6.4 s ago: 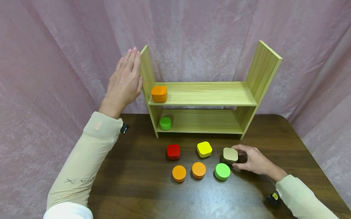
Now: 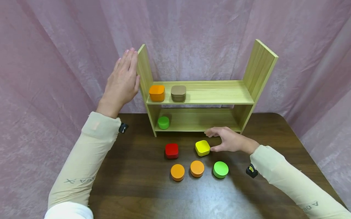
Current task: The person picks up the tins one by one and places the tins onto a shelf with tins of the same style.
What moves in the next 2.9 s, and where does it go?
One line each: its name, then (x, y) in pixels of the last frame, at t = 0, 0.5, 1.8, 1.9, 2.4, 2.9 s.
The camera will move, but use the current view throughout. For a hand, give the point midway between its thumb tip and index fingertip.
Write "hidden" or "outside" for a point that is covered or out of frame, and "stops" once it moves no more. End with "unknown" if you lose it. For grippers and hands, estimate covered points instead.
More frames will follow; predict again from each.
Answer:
yellow square tin: (202, 148) (202, 148) (203, 148) (204, 147) (210, 143) (215, 132)
right hand: (206, 141) (205, 144) (203, 148) (204, 147) (210, 144) (216, 133)

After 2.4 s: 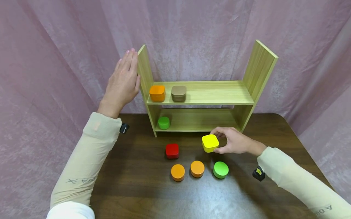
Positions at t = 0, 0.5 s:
yellow square tin: (210, 143) (215, 132)
right hand: (210, 144) (216, 133)

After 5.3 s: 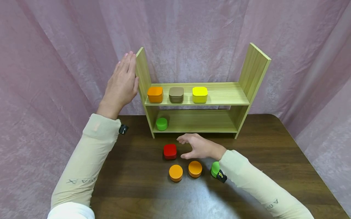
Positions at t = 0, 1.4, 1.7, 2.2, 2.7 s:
red square tin: (170, 151) (170, 152) (172, 152) (179, 151) (189, 151)
right hand: (178, 147) (171, 151) (173, 151) (180, 150) (190, 151)

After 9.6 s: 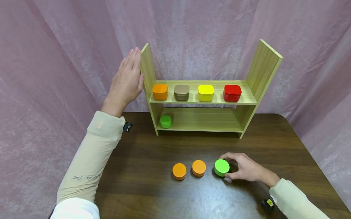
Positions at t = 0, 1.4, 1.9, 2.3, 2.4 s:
green round tin: (222, 167) (196, 138) (190, 130) (185, 126) (185, 125)
right hand: (219, 168) (195, 139) (188, 130) (184, 126) (183, 125)

